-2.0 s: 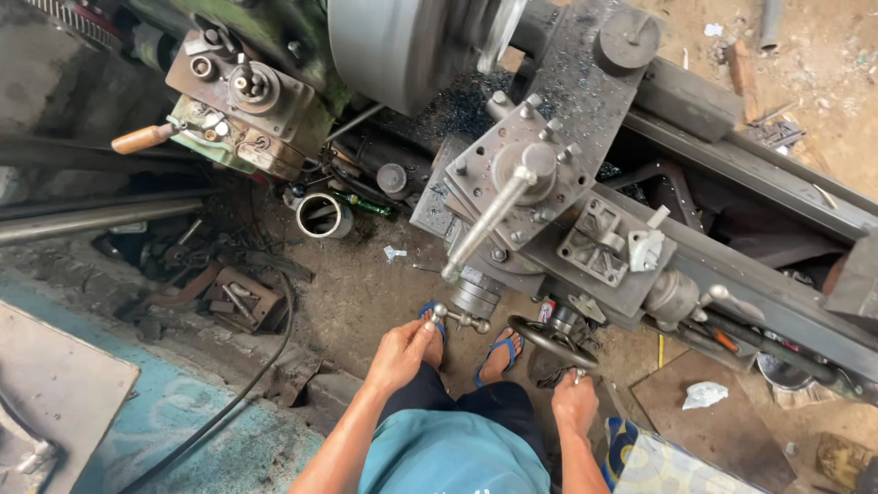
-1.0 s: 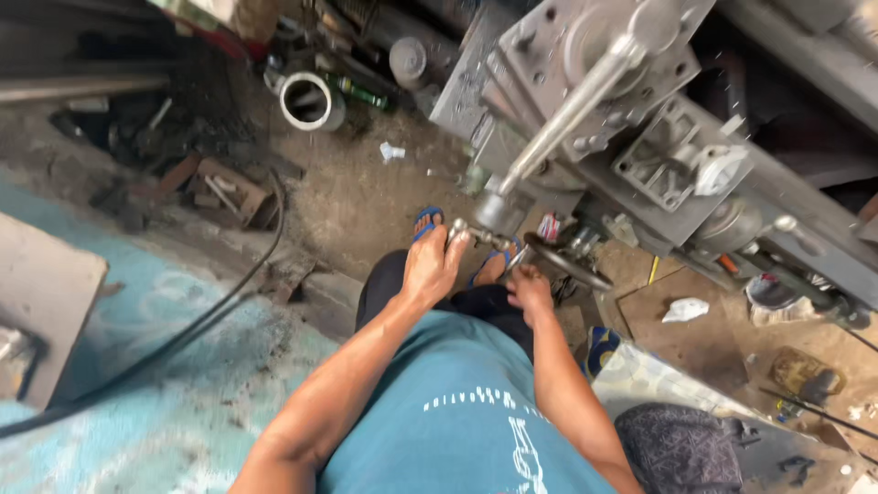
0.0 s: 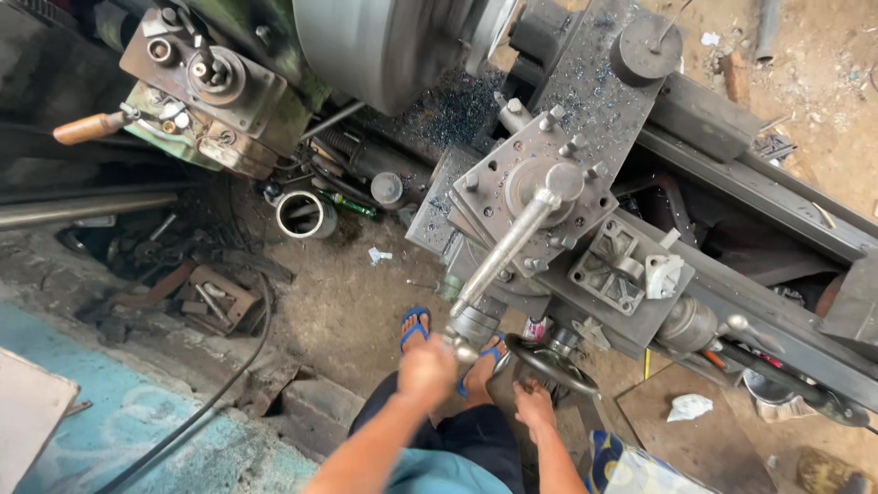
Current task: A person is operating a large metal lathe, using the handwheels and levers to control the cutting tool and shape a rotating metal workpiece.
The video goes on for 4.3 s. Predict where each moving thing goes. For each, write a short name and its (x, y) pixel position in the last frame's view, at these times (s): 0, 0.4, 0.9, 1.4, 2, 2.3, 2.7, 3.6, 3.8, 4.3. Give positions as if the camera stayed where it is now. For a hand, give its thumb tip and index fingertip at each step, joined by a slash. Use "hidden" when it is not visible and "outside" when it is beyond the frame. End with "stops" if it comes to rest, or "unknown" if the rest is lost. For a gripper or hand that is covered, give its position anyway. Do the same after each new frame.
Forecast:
left hand: (451, 351)/(440, 352) (495, 375)/(492, 395) (492, 377)/(467, 400) (483, 378)/(480, 387) (457, 360)/(440, 372) (429, 329)/(430, 350) (474, 360)/(482, 388) (481, 367)/(460, 393) (481, 368)/(461, 391) (477, 370)/(463, 386)
right hand: (516, 381)/(523, 379) (496, 368)/(498, 366) (496, 340)/(490, 350) (531, 360)/(547, 356) (547, 385)/(543, 384) (546, 380)/(542, 386) (550, 386)/(546, 390) (564, 392)/(559, 408) (562, 386)/(555, 400) (561, 380)/(550, 404)

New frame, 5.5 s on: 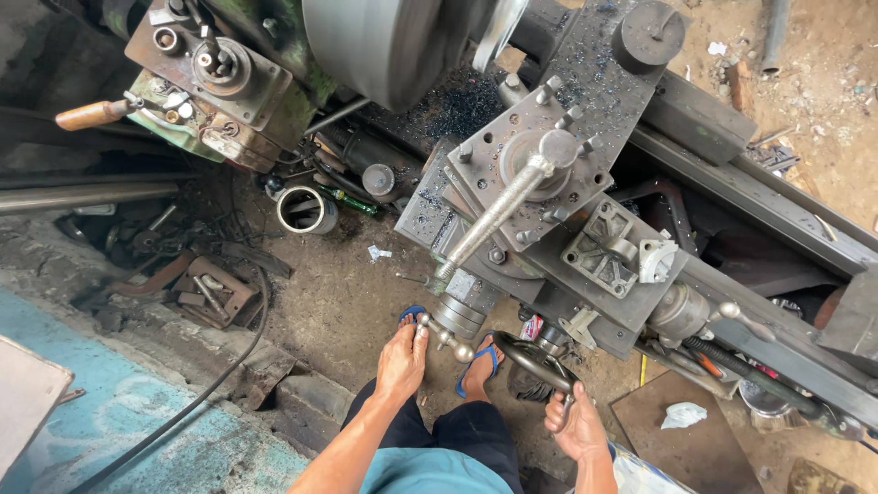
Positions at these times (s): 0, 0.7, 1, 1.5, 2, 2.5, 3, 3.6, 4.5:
left hand: (424, 332)/(421, 344) (423, 330)/(418, 318) stops
right hand: (579, 381)/(558, 397) (555, 372)/(554, 401) (553, 378)/(558, 402) (546, 371)/(553, 403) (539, 368)/(538, 385) (533, 364)/(542, 396) (528, 362)/(535, 390) (533, 375)/(535, 358) (529, 372)/(537, 374)

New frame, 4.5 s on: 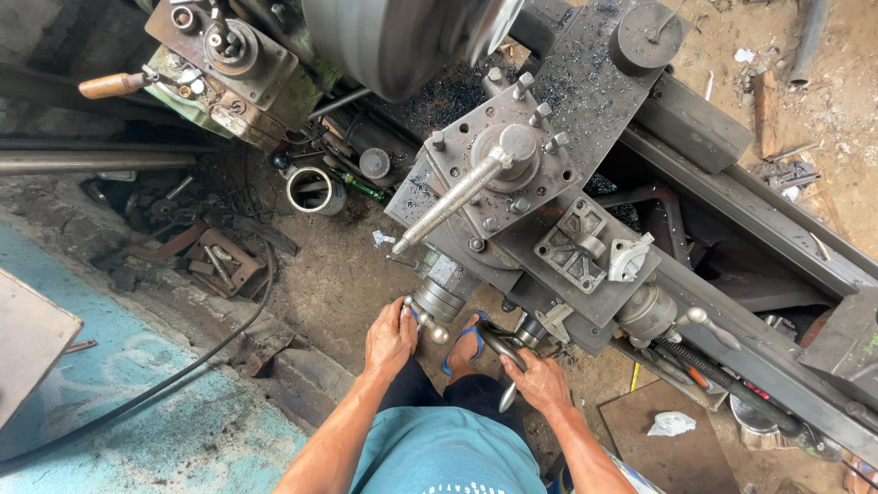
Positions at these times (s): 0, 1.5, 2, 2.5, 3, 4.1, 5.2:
right hand: (505, 359)/(515, 363) (499, 356)/(513, 358) (498, 354)/(511, 354) (494, 350)/(510, 357) stops

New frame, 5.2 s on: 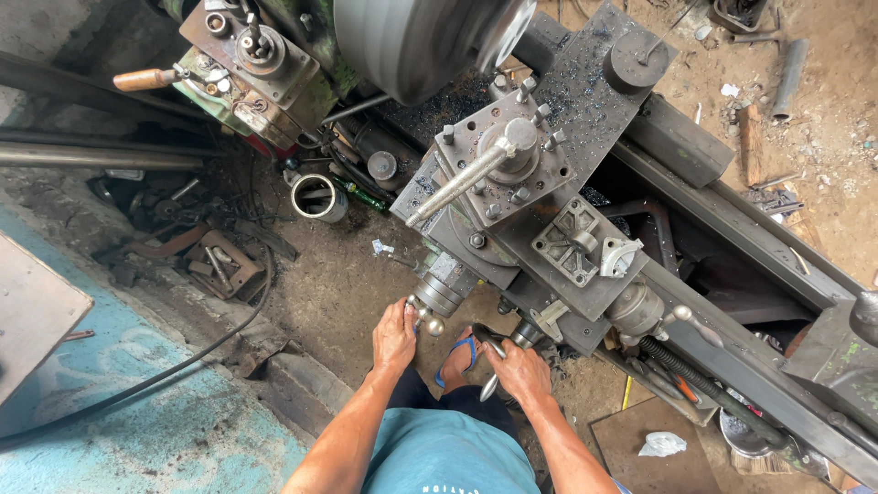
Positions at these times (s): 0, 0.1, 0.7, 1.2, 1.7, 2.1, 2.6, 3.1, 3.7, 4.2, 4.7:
left hand: (409, 308)/(410, 301) (409, 308)/(411, 302) (409, 305)/(415, 312) (396, 306)/(399, 317) (405, 314)/(404, 334) (404, 316)/(403, 335) (416, 327)/(410, 339) (428, 338)/(416, 348) (446, 348)/(431, 362) stops

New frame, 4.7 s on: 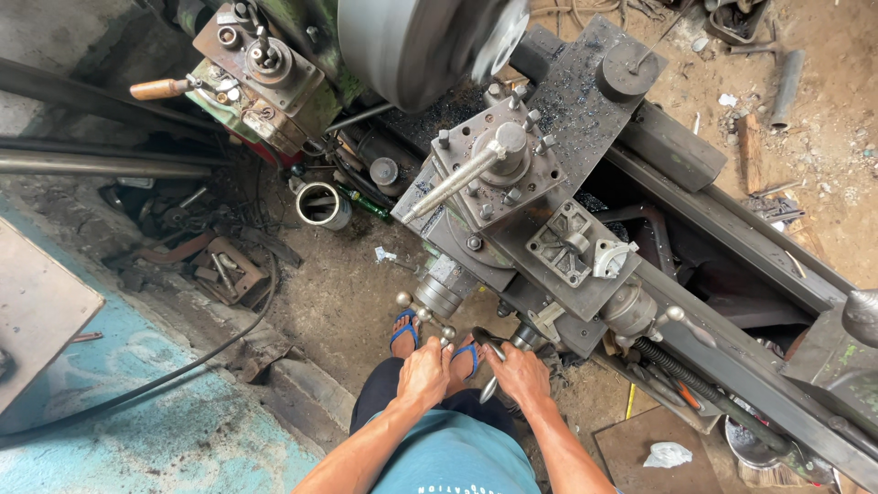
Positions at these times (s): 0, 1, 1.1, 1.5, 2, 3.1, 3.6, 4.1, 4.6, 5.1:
left hand: (449, 346)/(437, 360) (440, 335)/(432, 349) (438, 331)/(429, 346) (432, 329)/(426, 342) (434, 340)/(422, 335) (418, 296)/(417, 318) (412, 296)/(406, 316) (406, 301)/(396, 312) (415, 323)/(410, 325) (434, 340)/(432, 340)
right hand: (485, 348)/(502, 356) (486, 347)/(499, 360) (486, 348)/(499, 360) (487, 348)/(500, 360) (425, 320)/(451, 323) (412, 319)/(425, 309) (415, 331)/(419, 314) (426, 335)/(429, 319) (417, 329)/(422, 320) (423, 336)/(422, 326)

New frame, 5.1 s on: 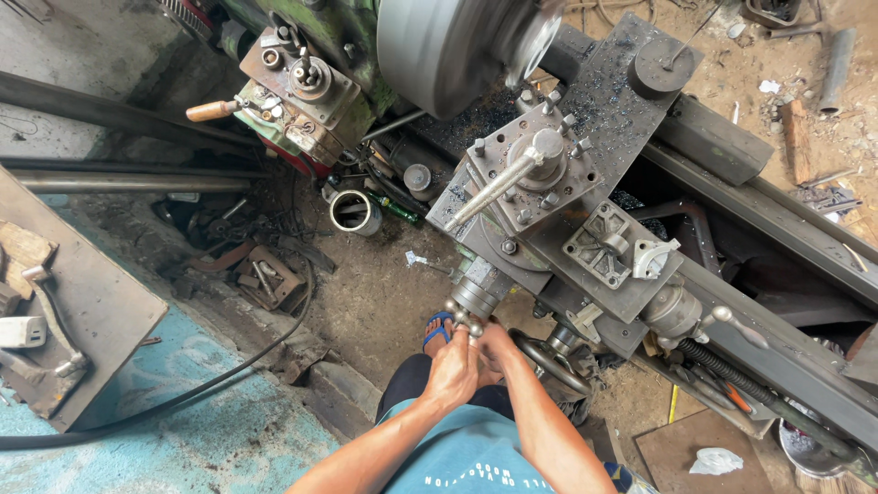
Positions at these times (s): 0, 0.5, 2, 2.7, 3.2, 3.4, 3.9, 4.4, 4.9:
left hand: (474, 341)/(471, 341) (484, 336)/(480, 345) (441, 313)/(440, 315) (479, 344)/(481, 357) (448, 321)/(441, 300) (437, 312)/(435, 293) (437, 309)/(433, 284) (489, 324)/(446, 279) (487, 314)/(454, 289)
right hand: (460, 338)/(459, 328) (481, 338)/(473, 331) (471, 322)/(472, 328) (486, 322)/(489, 317) (480, 312)/(481, 312) (474, 314)/(472, 318) (477, 330)/(483, 326) (493, 325)/(495, 315) (494, 329)/(499, 320)

